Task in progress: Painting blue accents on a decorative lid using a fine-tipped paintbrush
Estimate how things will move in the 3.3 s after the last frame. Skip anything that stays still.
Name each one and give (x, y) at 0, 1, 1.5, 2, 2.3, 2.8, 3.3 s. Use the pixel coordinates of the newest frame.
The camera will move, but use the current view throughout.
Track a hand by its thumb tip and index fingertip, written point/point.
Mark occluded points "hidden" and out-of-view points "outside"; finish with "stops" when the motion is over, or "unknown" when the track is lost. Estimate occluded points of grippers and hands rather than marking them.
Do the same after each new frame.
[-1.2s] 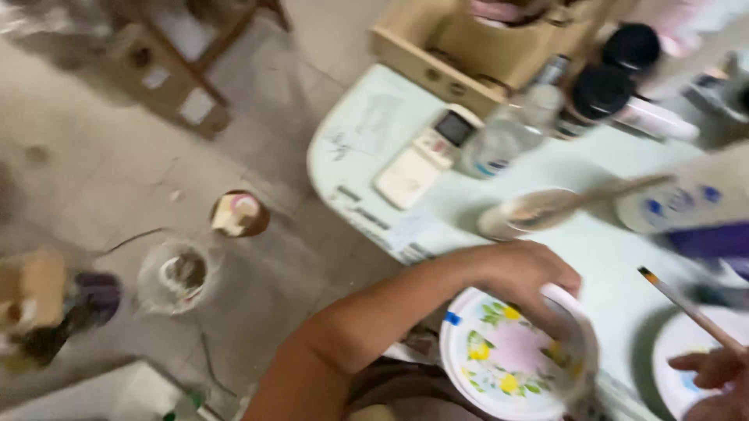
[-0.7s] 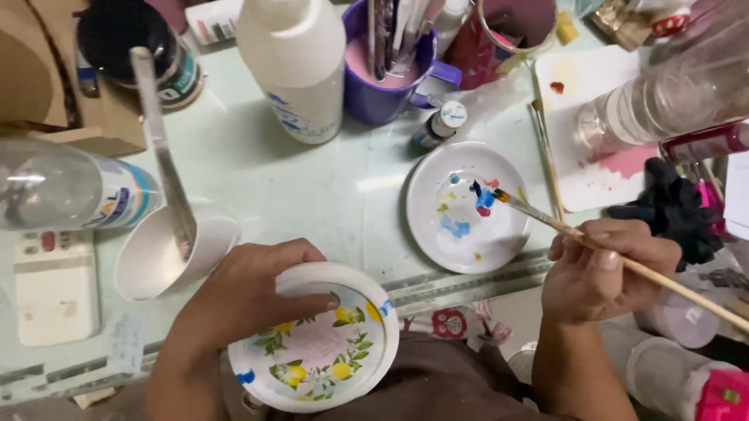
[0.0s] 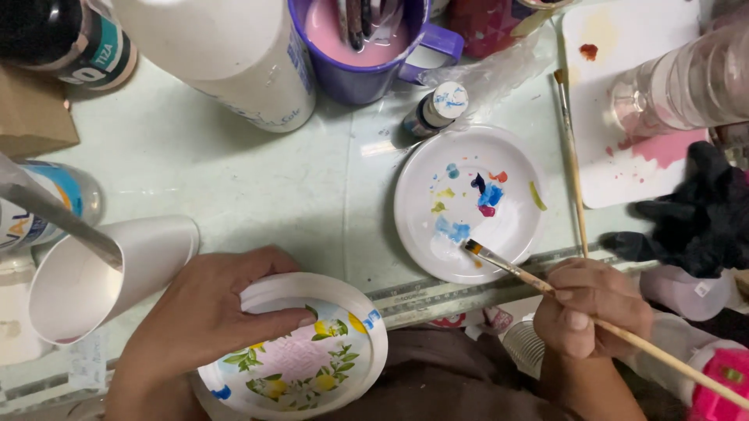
white decorative lid with lemon pattern: (294, 346) (294, 347) (291, 362) stops
wooden-handled paintbrush: (606, 326) outside outside outside (647, 322) (624, 299) (725, 299)
clear plastic spray bottle with blue nozzle: (691, 84) (691, 84) (703, 252) (714, 396) (626, 364) (612, 350) (651, 326)
right hand: (583, 310)/(568, 303) outside unknown

